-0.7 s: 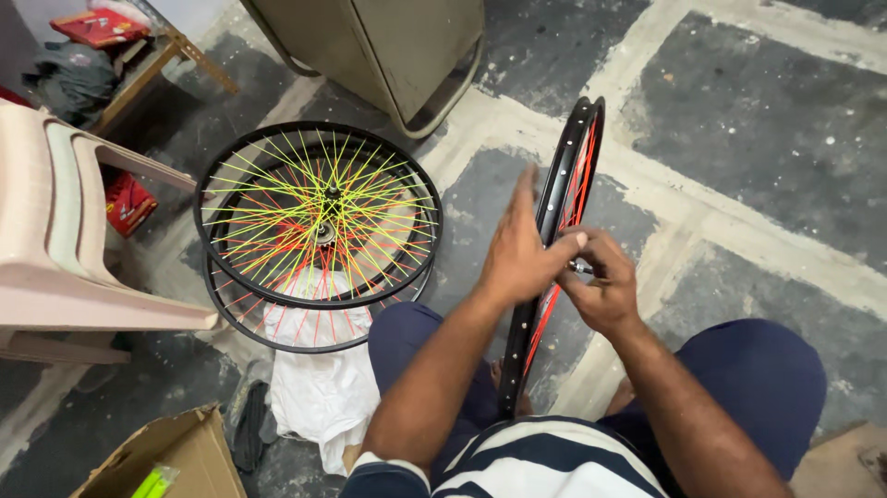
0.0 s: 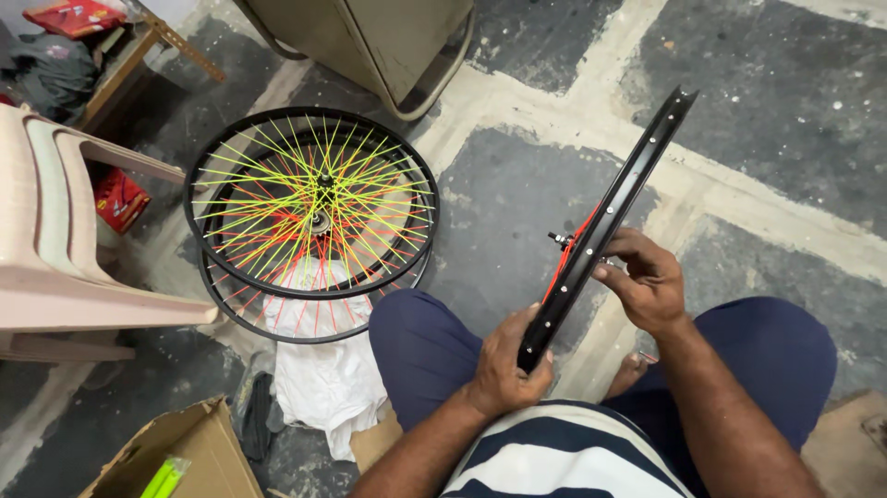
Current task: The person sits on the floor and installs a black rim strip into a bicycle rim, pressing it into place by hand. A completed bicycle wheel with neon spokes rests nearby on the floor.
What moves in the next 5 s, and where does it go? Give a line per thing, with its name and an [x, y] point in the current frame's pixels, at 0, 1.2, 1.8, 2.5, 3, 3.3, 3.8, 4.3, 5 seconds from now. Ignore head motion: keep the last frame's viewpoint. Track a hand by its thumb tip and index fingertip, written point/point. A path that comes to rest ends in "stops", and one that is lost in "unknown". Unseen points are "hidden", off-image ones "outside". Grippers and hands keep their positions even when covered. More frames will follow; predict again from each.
black bicycle wheel with orange spokes: [596, 242] [589, 235] [590, 235] [593, 227] [589, 239] [593, 242] [584, 246] [579, 249] [580, 254]
small metal spoke wrench: hidden hidden [602, 260] [598, 264] hidden hidden hidden hidden [604, 209]
left hand: [544, 355]/[530, 308] [573, 309]/[569, 255] [569, 309]/[567, 254] [575, 308]/[573, 254] [572, 317]/[568, 263] [575, 319]/[534, 254] [552, 228]/[581, 212] [543, 208]/[588, 209] [569, 278]/[550, 202]
right hand: [596, 274]/[598, 258] [584, 259]/[561, 235] [578, 265]/[572, 249] [576, 265]/[579, 244] [596, 228]/[588, 213] [583, 240]/[583, 208] [596, 237]/[602, 216] [584, 246]/[572, 210] [602, 228]/[611, 206]

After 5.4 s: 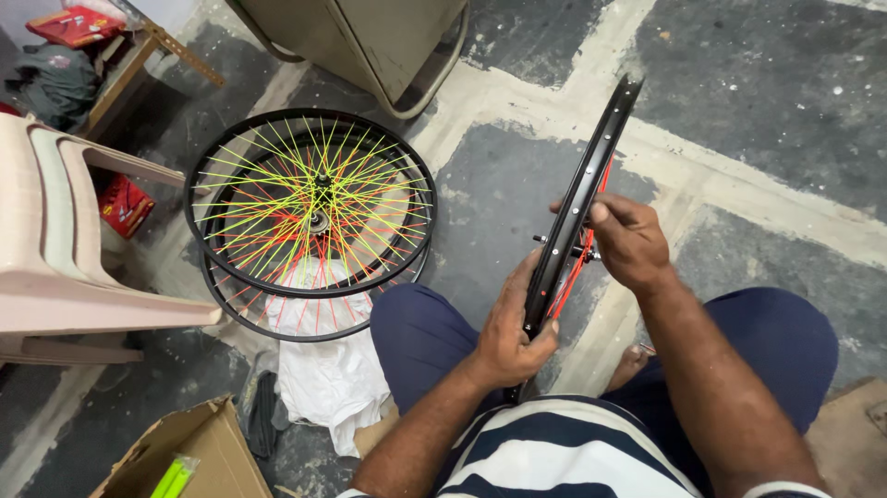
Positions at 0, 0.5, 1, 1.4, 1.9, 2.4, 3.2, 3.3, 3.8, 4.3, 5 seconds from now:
small metal spoke wrench: [606, 195] [622, 185] [639, 174] hidden hidden hidden hidden hidden hidden hidden hidden
left hand: [552, 325]/[532, 252] [550, 320]/[530, 247] [567, 278]/[561, 255] [593, 238]/[584, 208] [531, 231]/[540, 247] [537, 224]/[541, 216] [539, 224]/[539, 240] [539, 213]/[540, 230] [537, 215]/[542, 232] stops
right hand: [597, 214]/[575, 205] [573, 217]/[588, 213] [662, 166]/[650, 169] [622, 211]/[619, 223] [592, 219]/[585, 231] [604, 222]/[597, 210] [590, 219]/[595, 240] [596, 228]/[592, 230] [594, 219]/[588, 231] stops

